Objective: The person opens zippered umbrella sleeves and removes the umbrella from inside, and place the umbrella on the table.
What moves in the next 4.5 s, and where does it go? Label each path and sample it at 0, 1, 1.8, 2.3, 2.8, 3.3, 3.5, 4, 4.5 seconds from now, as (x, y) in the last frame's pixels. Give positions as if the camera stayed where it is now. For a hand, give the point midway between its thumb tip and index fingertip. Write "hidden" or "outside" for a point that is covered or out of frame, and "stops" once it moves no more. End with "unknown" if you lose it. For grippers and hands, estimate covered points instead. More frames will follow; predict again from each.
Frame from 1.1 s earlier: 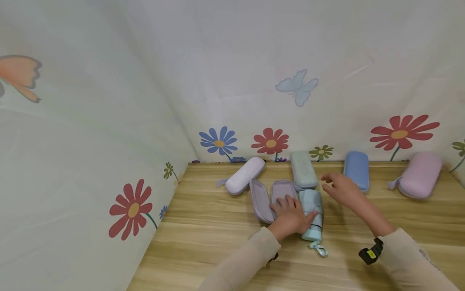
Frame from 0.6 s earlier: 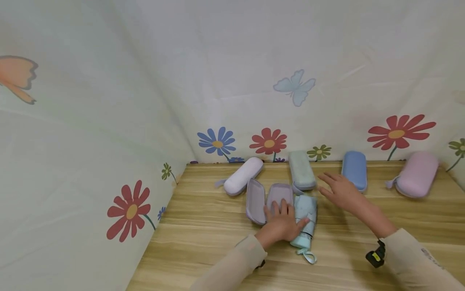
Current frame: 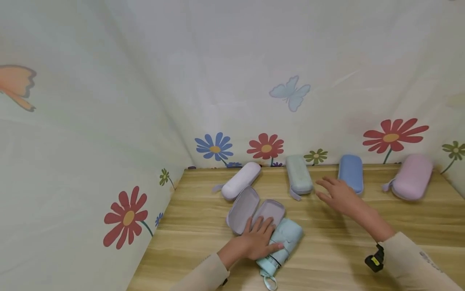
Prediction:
grey-lined open umbrella case: (254, 215) (192, 221) (186, 182) stops
light teal folded umbrella: (281, 247) (218, 241) (212, 189) (213, 184) stops
left hand: (275, 230) (212, 227) (205, 181) (206, 176) (225, 172) (238, 176) (239, 176) (241, 178) (244, 180)

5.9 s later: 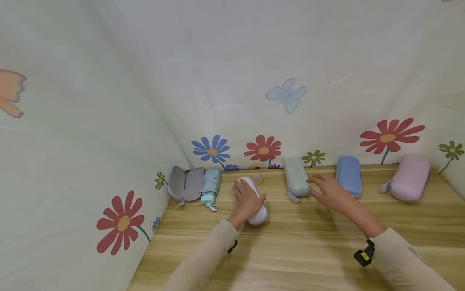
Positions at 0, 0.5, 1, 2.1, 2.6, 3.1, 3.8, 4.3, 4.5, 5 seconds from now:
pale lavender zippered case: (252, 200) (248, 202) (253, 205) (253, 204) (254, 206) (254, 206) (254, 206) (255, 207) (256, 209) (261, 218)
left hand: (248, 185) (252, 192) (260, 200) (255, 190) (258, 193) (257, 194) (258, 195) (260, 198) (261, 202) (266, 213)
right hand: (301, 185) (299, 187) (296, 189) (278, 200) (273, 212) (272, 211) (271, 209) (275, 209) (278, 209) (282, 211)

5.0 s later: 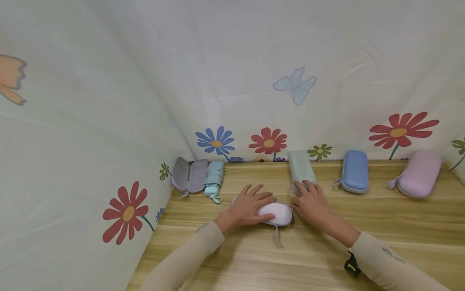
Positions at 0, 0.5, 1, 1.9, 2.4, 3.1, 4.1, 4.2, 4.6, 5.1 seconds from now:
pale lavender zippered case: (264, 211) (266, 210) (264, 201) (270, 200) (271, 201) (273, 214) (275, 211) (274, 208) (272, 200) (272, 199)
left hand: (269, 206) (259, 200) (257, 187) (268, 182) (266, 193) (270, 212) (268, 214) (267, 210) (258, 187) (259, 181)
right hand: (286, 204) (287, 203) (283, 207) (280, 204) (280, 200) (294, 193) (293, 194) (293, 195) (289, 201) (288, 207)

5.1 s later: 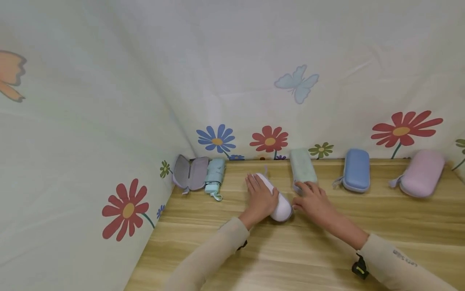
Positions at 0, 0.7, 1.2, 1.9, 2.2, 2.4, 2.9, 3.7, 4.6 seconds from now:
right hand: (288, 205) (287, 205) (284, 201) (280, 197) (279, 194) (277, 191) (272, 185) (274, 186) (273, 182)

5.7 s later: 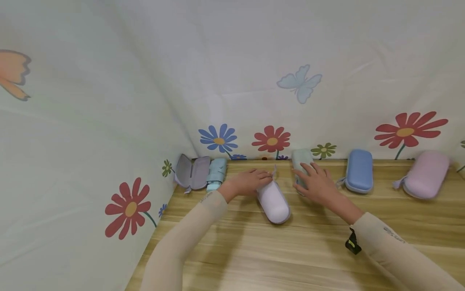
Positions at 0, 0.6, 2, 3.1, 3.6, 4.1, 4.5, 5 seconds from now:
pale lavender zippered case: (272, 200) (273, 197) (272, 188) (274, 181) (272, 182) (274, 183) (273, 184) (268, 184)
left hand: (260, 187) (258, 187) (271, 183) (271, 178) (267, 176) (267, 171) (263, 173) (250, 182)

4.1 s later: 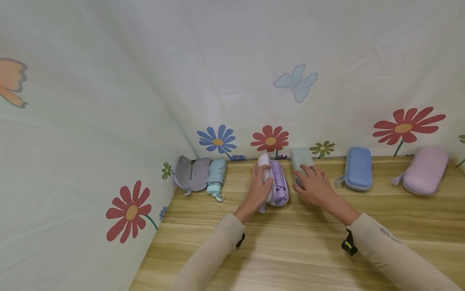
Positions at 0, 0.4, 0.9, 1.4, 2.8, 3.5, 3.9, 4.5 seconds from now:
pale lavender zippered case: (273, 183) (273, 184) (267, 184) (265, 184) (265, 177) stops
purple folded umbrella: (278, 181) (278, 181) (278, 181) (278, 181) (276, 174) stops
left hand: (267, 171) (262, 173) (250, 182) (258, 189) (257, 185) stops
right hand: (287, 176) (287, 176) (287, 176) (285, 177) (266, 168) (269, 165) stops

